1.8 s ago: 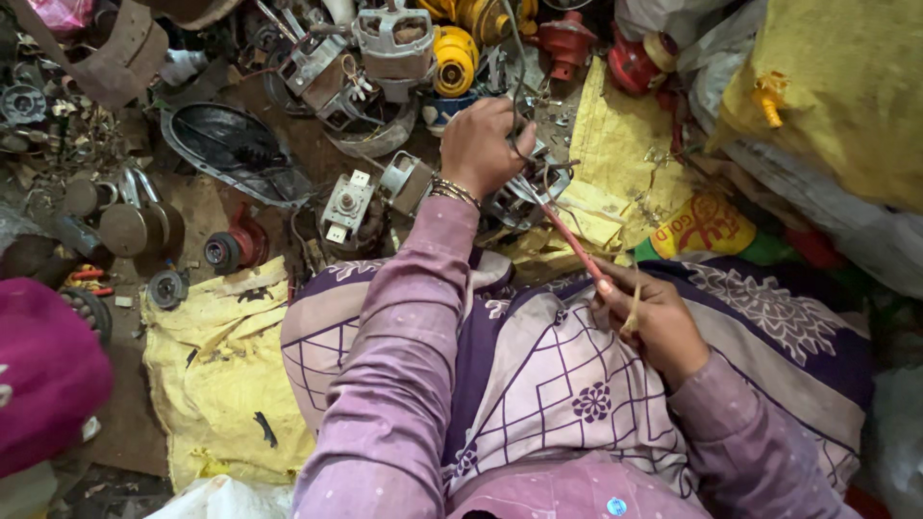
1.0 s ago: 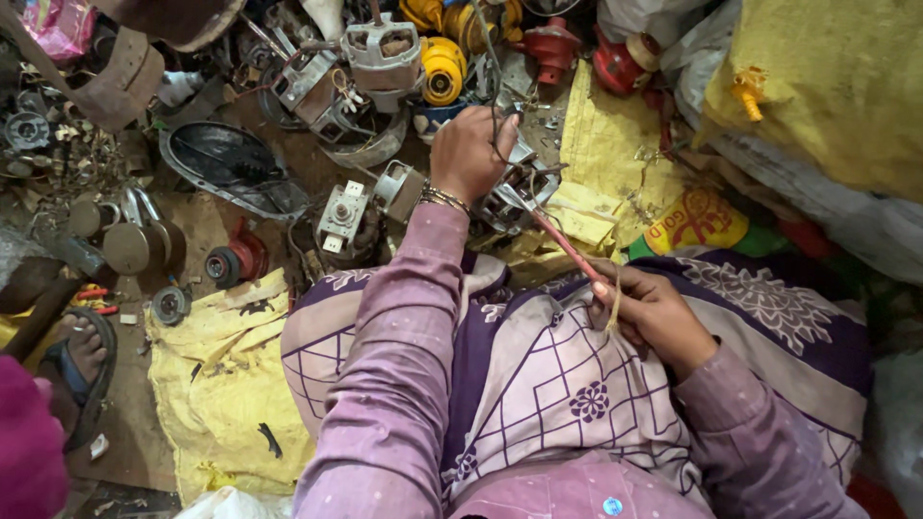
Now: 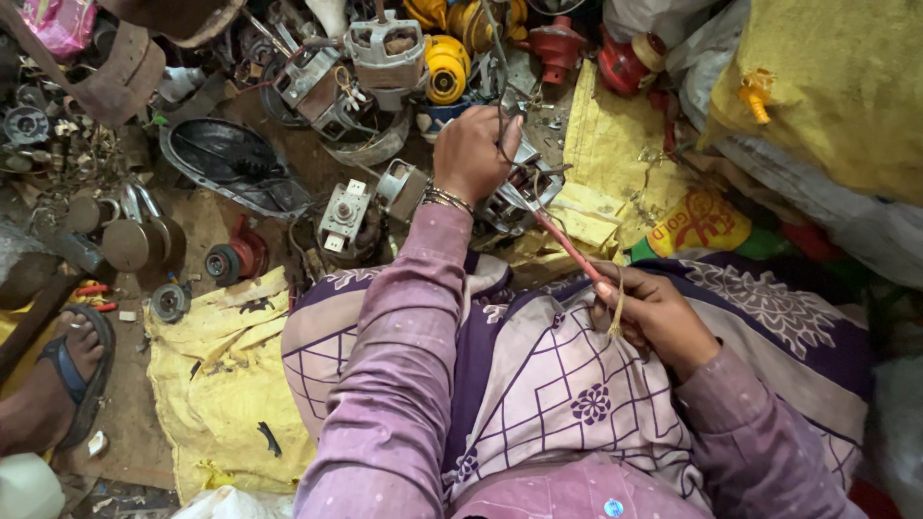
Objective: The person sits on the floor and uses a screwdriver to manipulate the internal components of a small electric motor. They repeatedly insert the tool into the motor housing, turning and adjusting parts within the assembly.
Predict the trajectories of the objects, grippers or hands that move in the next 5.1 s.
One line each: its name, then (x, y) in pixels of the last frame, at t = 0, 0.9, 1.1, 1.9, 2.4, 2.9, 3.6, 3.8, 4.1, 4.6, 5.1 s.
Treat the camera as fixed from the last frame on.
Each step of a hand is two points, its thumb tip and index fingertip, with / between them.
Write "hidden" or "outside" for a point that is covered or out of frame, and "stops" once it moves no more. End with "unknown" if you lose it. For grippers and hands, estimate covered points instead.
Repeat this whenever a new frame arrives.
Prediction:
right hand: (602, 289)/(584, 265) (603, 288)/(584, 269) (604, 289)/(585, 267) (604, 292)/(585, 266) (592, 289)/(583, 261) (591, 296)/(575, 271) (587, 287)/(590, 249) (595, 288)/(594, 248) (613, 267)/(593, 274) (615, 288)/(601, 288) (628, 281)/(597, 297)

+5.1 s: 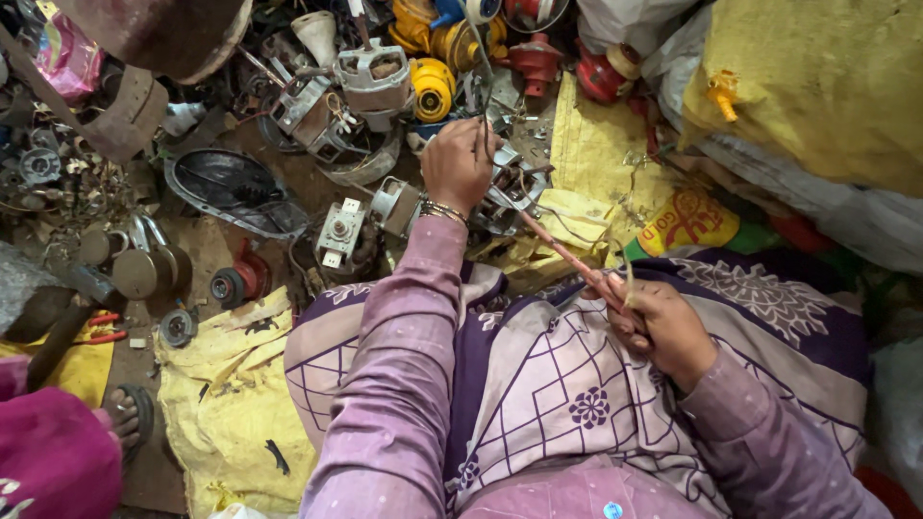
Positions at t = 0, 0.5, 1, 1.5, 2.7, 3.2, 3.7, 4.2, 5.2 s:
red-handled screwdriver: (564, 252) (562, 250) (562, 250) (562, 249) (563, 249) (562, 249) (561, 247) (575, 242) (582, 237)
right hand: (618, 280)/(589, 298) (619, 277)/(590, 296) (622, 274)/(589, 298) (623, 274)/(590, 299) (623, 277)/(591, 301) (624, 275)/(591, 301) (635, 273)/(609, 264) (616, 278)/(622, 251) (649, 263)/(642, 249)

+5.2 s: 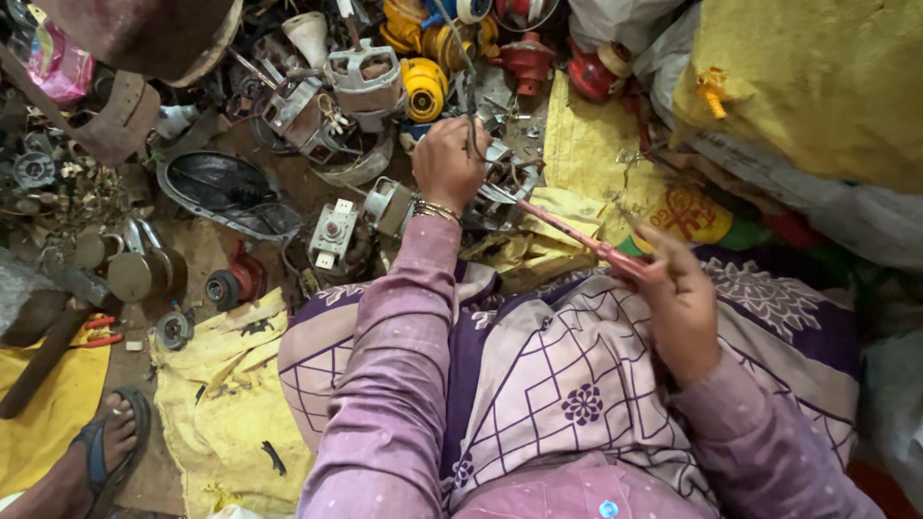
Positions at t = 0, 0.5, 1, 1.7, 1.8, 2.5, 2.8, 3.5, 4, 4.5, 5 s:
red-handled screwdriver: (577, 236) (582, 236) (579, 231) (591, 233) (588, 233) (588, 230) (579, 237) (608, 217) (647, 182) stops
left hand: (481, 125)/(483, 139) (482, 121)/(481, 133) (480, 122)/(482, 137) (479, 121)/(481, 133) (478, 122)/(482, 135) (464, 108)/(471, 123) (463, 151)/(461, 146) (478, 181)/(494, 173) (480, 182)/(491, 175) (481, 179)/(490, 170) (493, 180)/(488, 161)
right hand: (644, 261)/(636, 247) (670, 251)/(639, 243) (646, 258)/(626, 255) (648, 258)/(655, 231) (676, 244)/(626, 248) (633, 269)/(636, 250) (615, 272)/(620, 256) (659, 244)/(641, 234) (684, 221)/(680, 210) stops

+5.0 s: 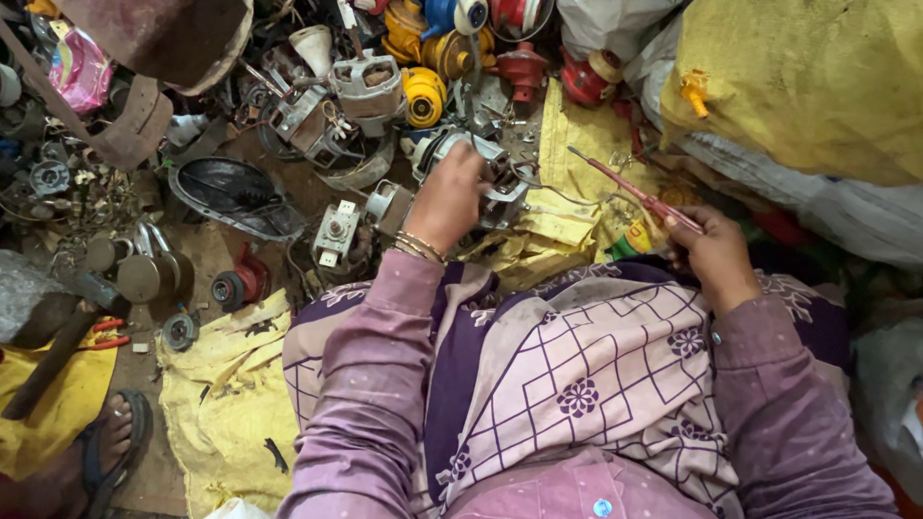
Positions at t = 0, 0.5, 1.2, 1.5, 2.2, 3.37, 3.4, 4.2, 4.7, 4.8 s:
red-handled screwdriver: (635, 190) (637, 192) (641, 191) (649, 200) (650, 198) (547, 238) stops
small silver electric motor with wires: (483, 177) (481, 177) (478, 176) (491, 151) (495, 146) (464, 181) (465, 180) (470, 185) stops
left hand: (485, 183)/(480, 165) (461, 179)/(467, 172) (458, 212)/(423, 139) (493, 198)/(468, 123) (497, 185)/(460, 121) (445, 134)/(434, 109) (445, 133)/(431, 104) (446, 137)/(435, 122) stops
right hand: (670, 223)/(667, 216) (673, 226)/(668, 218) (676, 225)/(673, 218) (676, 223)/(679, 219) (669, 224)/(674, 219) (584, 285)/(579, 263) (583, 285)/(578, 261) (586, 282)/(591, 249) (575, 276)/(580, 240) (575, 275)/(579, 239)

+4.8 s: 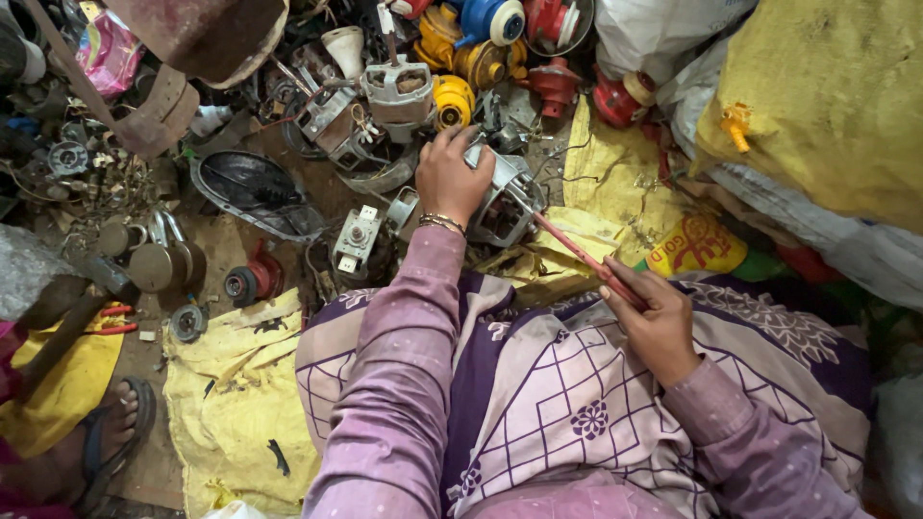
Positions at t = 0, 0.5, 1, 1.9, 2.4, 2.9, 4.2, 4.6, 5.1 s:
right hand: (605, 293)/(611, 257) (603, 293)/(610, 258) (605, 294)/(610, 259) (605, 292)/(610, 258) (604, 293)/(610, 259) (608, 290)/(609, 261) (587, 294)/(589, 265) (589, 288)/(572, 268) (583, 291)/(589, 261)

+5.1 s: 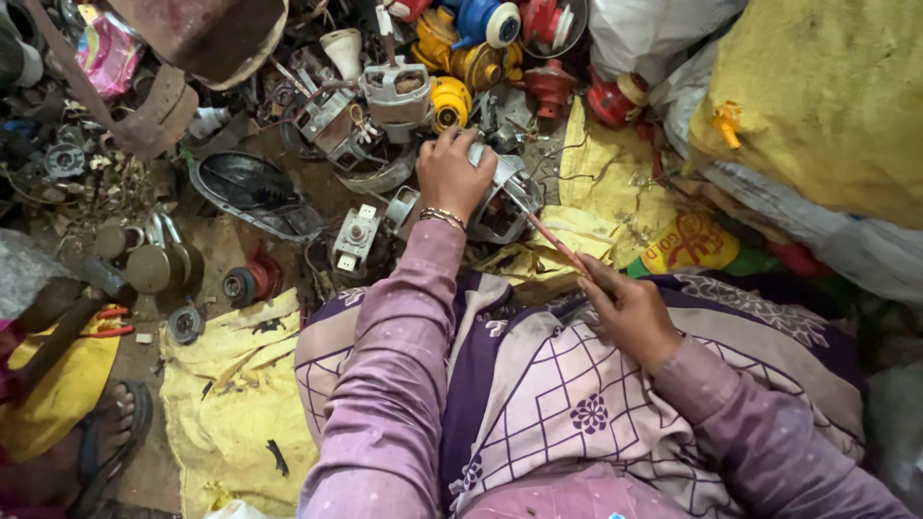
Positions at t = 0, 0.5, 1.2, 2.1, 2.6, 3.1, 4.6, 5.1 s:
red-handled screwdriver: (562, 251) (560, 255) (560, 251) (560, 245) (578, 239) stops
left hand: (485, 151)/(472, 130) (487, 147)/(471, 132) (491, 156)/(467, 147) (489, 153)/(465, 145) (484, 143)/(461, 142) stops
right hand: (582, 286)/(587, 256) (580, 284)/(567, 266) (585, 283)/(572, 266) (585, 285)/(583, 254) (608, 270)/(590, 258) (612, 273)/(587, 269) (594, 270)/(591, 249) (615, 255)/(591, 281)

